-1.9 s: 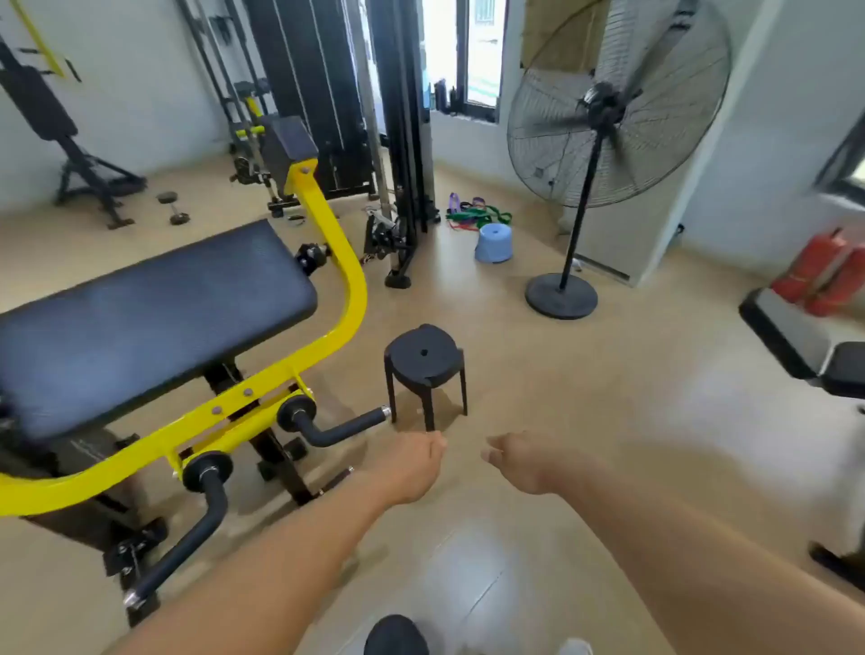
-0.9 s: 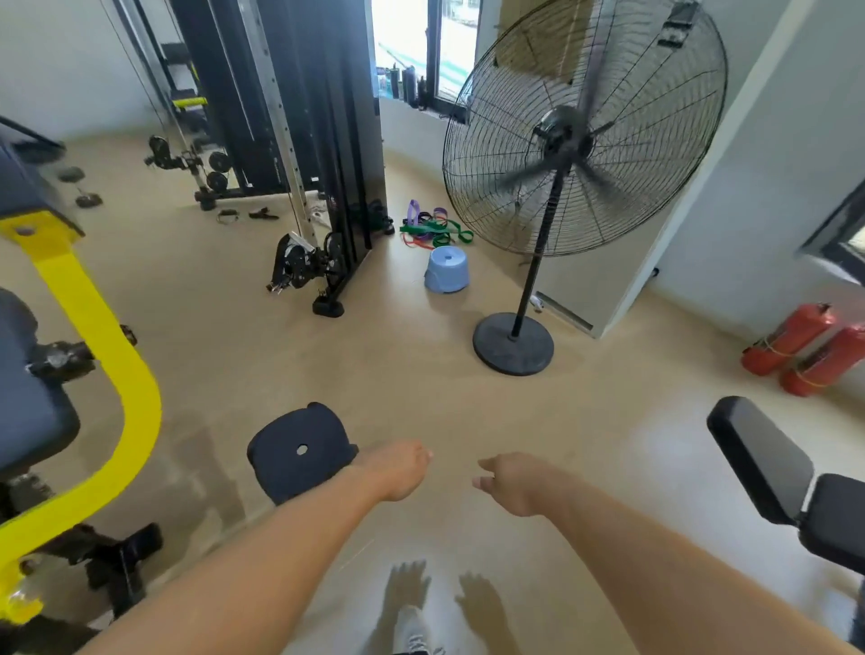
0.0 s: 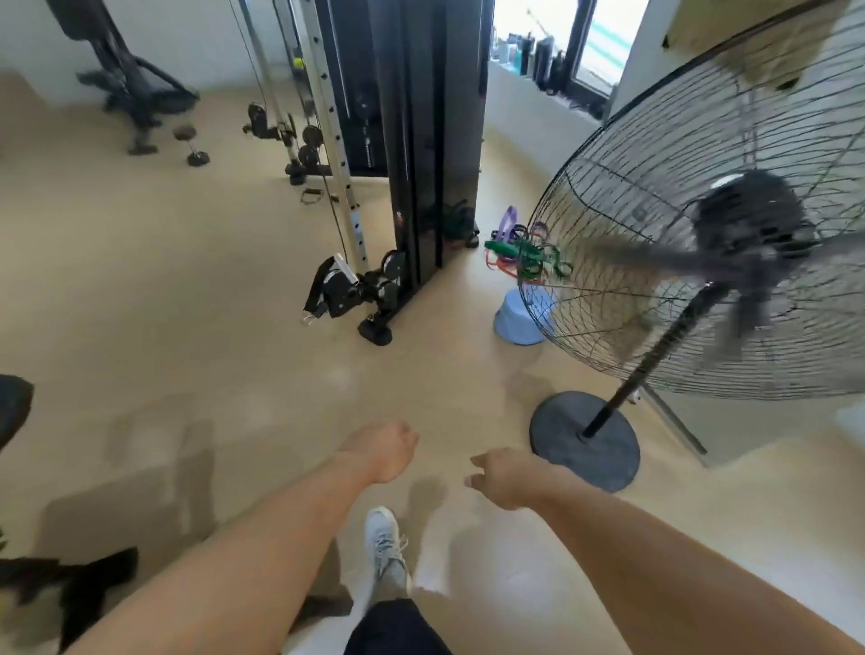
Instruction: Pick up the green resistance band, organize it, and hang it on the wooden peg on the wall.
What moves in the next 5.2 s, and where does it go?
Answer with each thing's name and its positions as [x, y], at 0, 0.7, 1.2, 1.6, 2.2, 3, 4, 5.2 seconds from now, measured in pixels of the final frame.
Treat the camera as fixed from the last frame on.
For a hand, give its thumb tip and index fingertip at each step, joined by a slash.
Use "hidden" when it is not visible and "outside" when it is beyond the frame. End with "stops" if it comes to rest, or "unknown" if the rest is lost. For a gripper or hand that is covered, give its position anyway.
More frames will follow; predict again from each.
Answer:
left hand: [410, 433]/[405, 453] [361, 262]/[358, 275] [387, 209]/[387, 219] [431, 189]/[434, 197] [509, 149]/[503, 161] [546, 124]/[539, 135] [535, 211]/[532, 219] [528, 217]/[524, 220]
right hand: [469, 471]/[478, 456] [394, 277]/[403, 284] [418, 224]/[427, 233] [463, 207]/[462, 215] [535, 176]/[531, 185] [562, 135]/[559, 145] [549, 228]/[549, 235] [538, 243]/[540, 247]

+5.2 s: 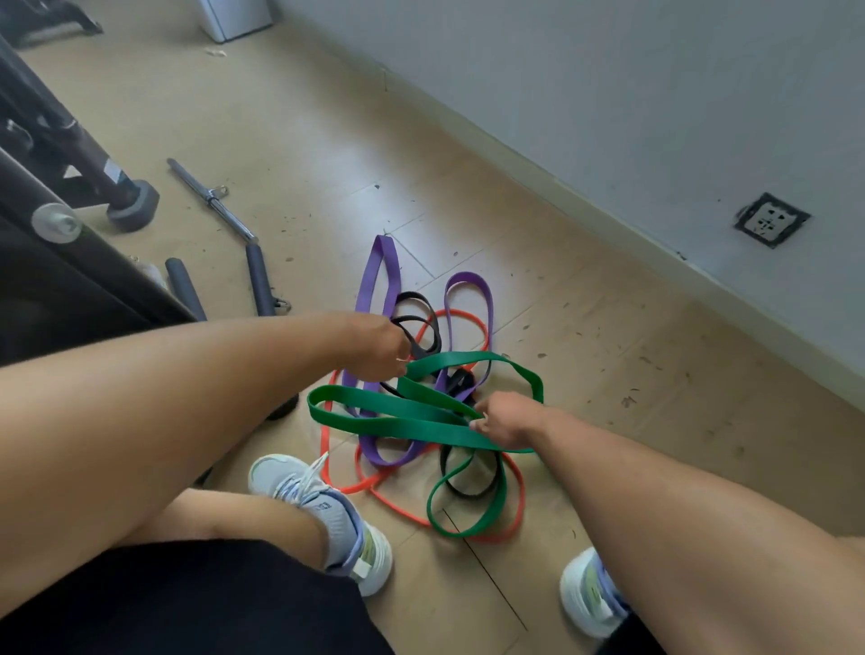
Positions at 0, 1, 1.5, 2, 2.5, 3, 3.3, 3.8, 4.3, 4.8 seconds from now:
green resistance band: [435, 409] [441, 395] [496, 301] [501, 317] [492, 316] [484, 270] [482, 237] [513, 252] [493, 233] [492, 216]
left hand: [406, 368]/[398, 368] [414, 361]/[421, 345] [463, 308]/[466, 275] [478, 325]/[462, 311] [467, 321]/[464, 310] [436, 243]/[429, 257] [449, 280]/[420, 276] [519, 286]/[514, 249] [475, 246]/[477, 222] [482, 280]/[474, 255]
right hand: [472, 422]/[480, 418] [453, 417]/[454, 406] [503, 301]/[499, 297] [516, 356]/[519, 283] [489, 342]/[490, 318] [487, 313]/[497, 318] [503, 247]/[534, 223] [506, 261]/[516, 212] [517, 311]/[520, 293] [510, 234]/[508, 202]

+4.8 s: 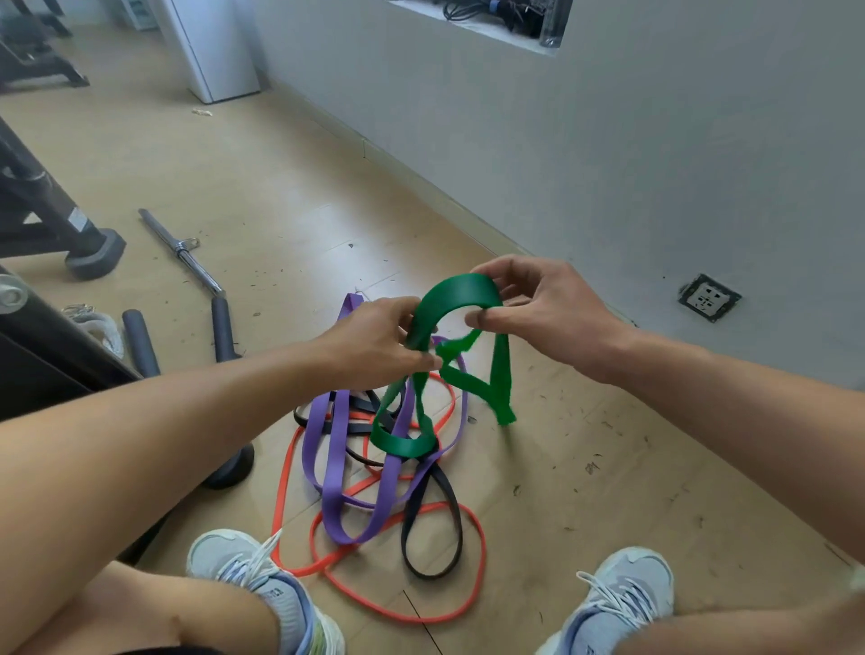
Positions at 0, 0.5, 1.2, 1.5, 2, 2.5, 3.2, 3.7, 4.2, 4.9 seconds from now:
green resistance band: [456, 293] [464, 309] [453, 276] [452, 266] [482, 238] [471, 328] [447, 320] [390, 333] [465, 321] [382, 311]
left hand: [444, 358]/[437, 333] [455, 353]/[441, 327] [447, 270]/[422, 262] [448, 273]/[424, 256] [431, 308]/[416, 285] [467, 344]/[466, 332] [458, 270]/[417, 274] [431, 298]/[379, 296] [486, 268]/[443, 262] [343, 219]/[313, 238]
right hand: [470, 319]/[469, 288] [458, 332]/[460, 300] [464, 354]/[479, 338] [498, 337]/[500, 325] [521, 247]/[513, 282] [467, 382]/[461, 389] [515, 438]/[509, 432] [513, 395]/[507, 374] [485, 406]/[470, 377] [533, 435]/[524, 420]

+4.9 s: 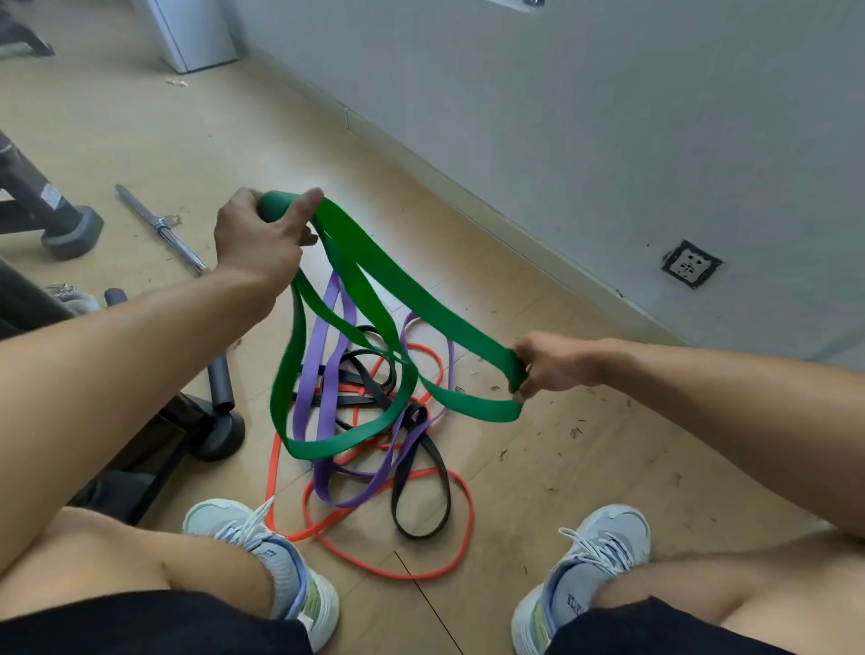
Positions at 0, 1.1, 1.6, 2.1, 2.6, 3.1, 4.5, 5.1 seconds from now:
green resistance band: [362, 277] [413, 307] [429, 270] [460, 280] [448, 304] [446, 273] [460, 275] [465, 330]
left hand: [318, 182]/[288, 202] [441, 312]/[394, 306] [434, 309]/[433, 274] [474, 305]/[491, 240] [479, 256]/[472, 202] [493, 199]/[476, 170] [412, 148]/[402, 118] [403, 290]/[404, 185]
right hand: [515, 398]/[506, 384] [494, 381]/[485, 324] [429, 327]/[439, 312] [431, 364]/[415, 324] [410, 377]/[411, 342] [395, 367]/[396, 321] [453, 351]/[455, 328] [440, 349]/[446, 334]

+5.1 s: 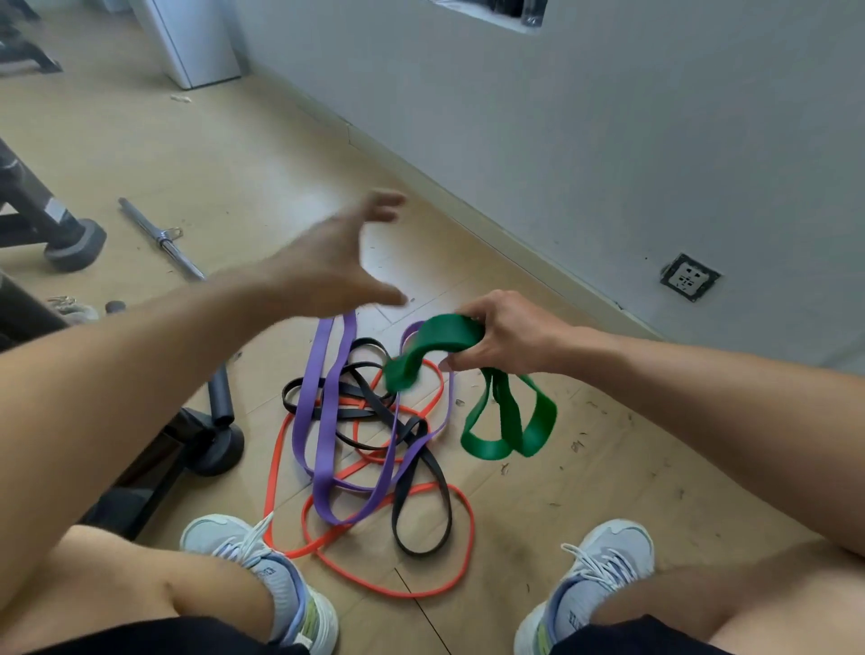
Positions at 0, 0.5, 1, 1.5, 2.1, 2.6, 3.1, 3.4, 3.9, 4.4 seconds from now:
green resistance band: [466, 344] [430, 338] [409, 329] [430, 342] [424, 321] [414, 302] [434, 313] [448, 317] [518, 167] hidden
left hand: [405, 306]/[406, 202] [427, 364]/[431, 335] [392, 352]/[389, 334] [428, 364]/[397, 335] [446, 346]/[410, 338] [413, 328]/[391, 315] [428, 340]/[407, 316] [445, 345]/[429, 316] [500, 194]/[499, 164] unknown
right hand: [441, 363]/[448, 348] [432, 380]/[443, 360] [421, 378]/[427, 349] [447, 370]/[432, 355] [423, 398]/[425, 371] [438, 346]/[437, 318] [453, 351]/[450, 323] [462, 340]/[464, 327] [533, 178]/[530, 156] unknown

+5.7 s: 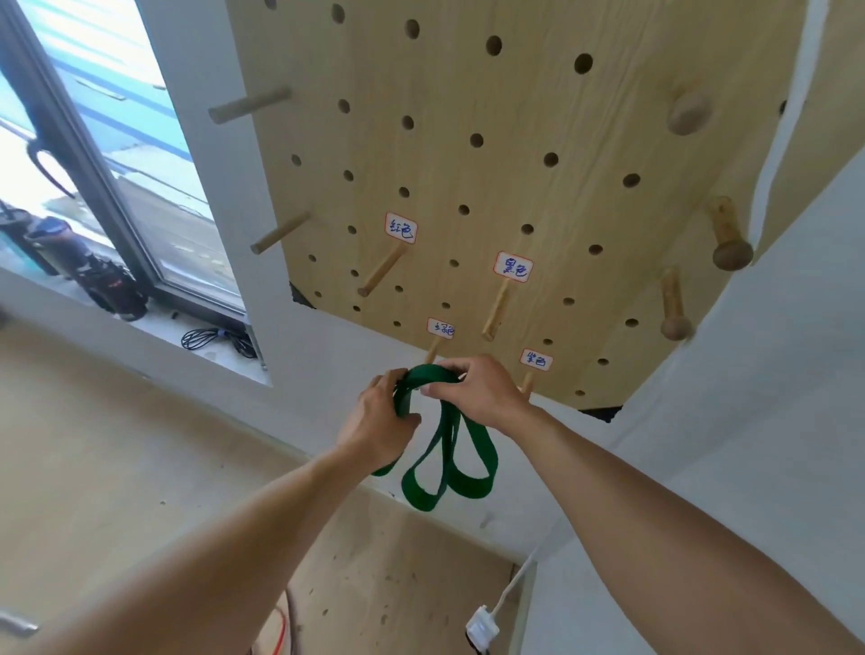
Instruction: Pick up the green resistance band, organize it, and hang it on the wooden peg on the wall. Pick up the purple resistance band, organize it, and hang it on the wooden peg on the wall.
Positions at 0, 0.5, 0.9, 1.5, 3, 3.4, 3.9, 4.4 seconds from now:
green resistance band: [432, 385] [431, 358] [423, 358] [418, 385] hidden hidden hidden hidden
left hand: [413, 414]/[406, 371] [395, 425]/[377, 382] [388, 427]/[374, 393] [225, 609]/[214, 576] outside outside outside outside
right hand: [423, 386]/[423, 376] [425, 358]/[437, 336] [428, 360]/[435, 335] [246, 523]/[234, 514] outside outside outside outside

